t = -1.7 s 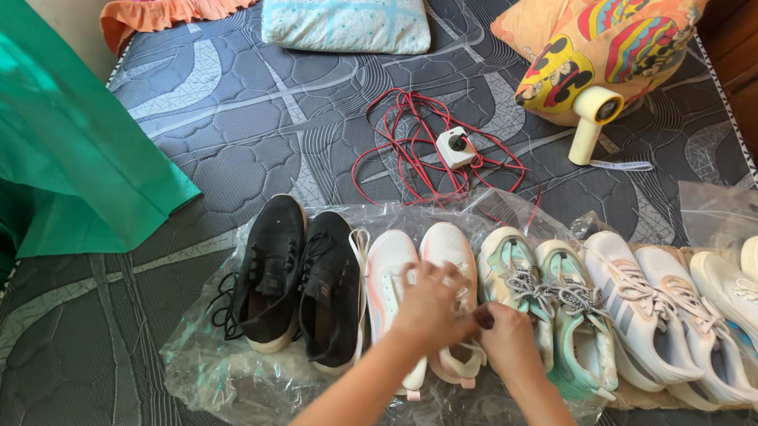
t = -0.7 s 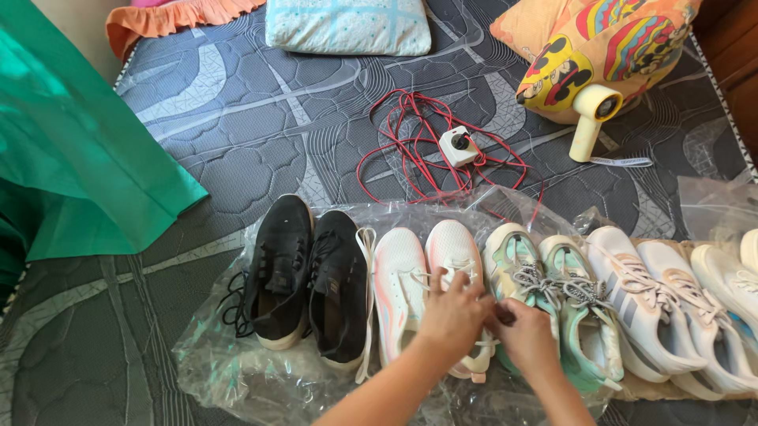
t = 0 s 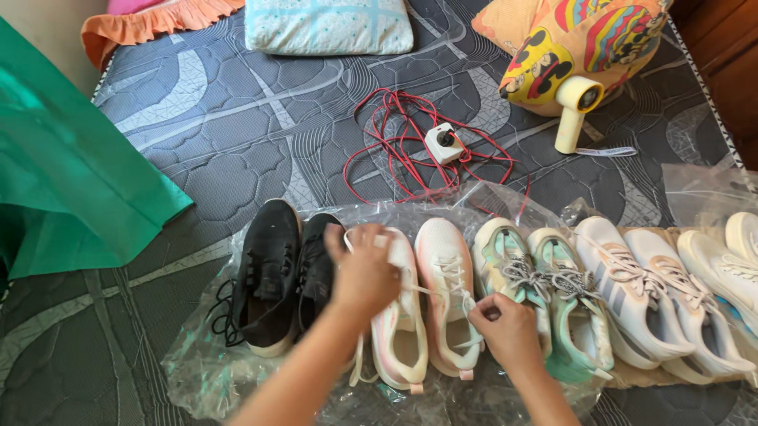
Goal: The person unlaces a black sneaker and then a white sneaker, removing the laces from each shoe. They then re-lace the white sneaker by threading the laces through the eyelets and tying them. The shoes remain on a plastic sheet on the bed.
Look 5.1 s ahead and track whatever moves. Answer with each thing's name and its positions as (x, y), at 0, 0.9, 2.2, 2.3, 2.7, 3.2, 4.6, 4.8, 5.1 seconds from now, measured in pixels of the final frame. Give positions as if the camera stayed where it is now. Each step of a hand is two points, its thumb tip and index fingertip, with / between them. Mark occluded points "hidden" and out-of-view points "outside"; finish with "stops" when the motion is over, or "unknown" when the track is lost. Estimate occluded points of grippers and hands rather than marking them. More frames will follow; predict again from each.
white shoelace: (448, 290) (447, 280) (434, 285) (435, 279) (436, 287) (435, 279) (436, 288) (437, 297) (433, 293)
left hand: (394, 271)/(389, 235) (430, 304)/(423, 300) (426, 310)/(422, 303) (425, 310)/(422, 299) (424, 306)/(422, 299) (424, 307)/(422, 299) (425, 308)/(421, 304) stops
right hand: (471, 311)/(478, 309) (441, 302)/(444, 294) (441, 310)/(450, 306) (431, 309)/(440, 306) (456, 310)/(461, 294) (435, 311)/(438, 306) (441, 327)/(441, 317) (461, 362)/(459, 345) (430, 329)/(434, 313)

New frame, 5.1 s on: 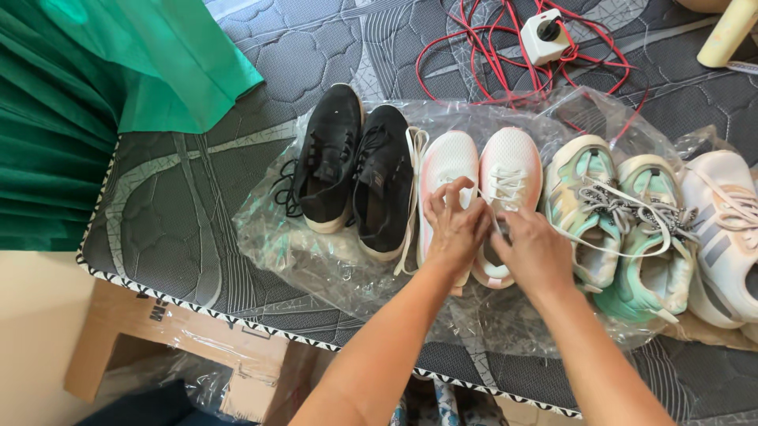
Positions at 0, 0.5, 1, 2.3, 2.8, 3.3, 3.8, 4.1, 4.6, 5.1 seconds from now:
white shoelace: (505, 199) (515, 207) (522, 197) (518, 183) (527, 194) (515, 183) (515, 188) (530, 197) (526, 193) (513, 187)
left hand: (488, 217)/(486, 214) (497, 215)/(491, 205) (506, 211)/(523, 184) (490, 176)/(497, 167) (501, 204)/(510, 201) (480, 175)/(492, 152) (442, 143)/(447, 130) (510, 189)/(545, 154) (516, 192)/(520, 187) (459, 156)/(418, 122)
right hand: (493, 235)/(501, 220) (503, 305)/(506, 297) (524, 223)/(536, 215) (526, 218)/(531, 214) (528, 221)/(536, 225) (523, 222)/(534, 227) (526, 222)/(537, 230) (523, 222)/(536, 228) (523, 224)/(536, 222) (520, 226)/(547, 198)

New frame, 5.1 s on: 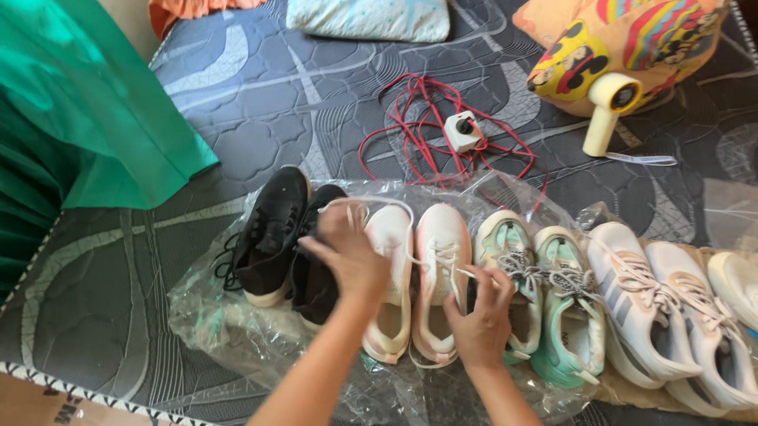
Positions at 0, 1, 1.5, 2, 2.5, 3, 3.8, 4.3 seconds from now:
left hand: (393, 234)/(354, 205) (420, 279)/(417, 263) (417, 274)/(417, 271) (420, 279)/(424, 274) (426, 280)/(427, 275) (420, 271)/(415, 253) (429, 274)/(427, 272) (429, 282)/(426, 269)
right hand: (452, 297)/(471, 270) (446, 284)/(443, 271) (452, 289)/(450, 281) (433, 279)/(432, 272) (440, 286)/(441, 276) (492, 310)/(492, 313) (452, 306)/(454, 303) (433, 291)/(430, 267)

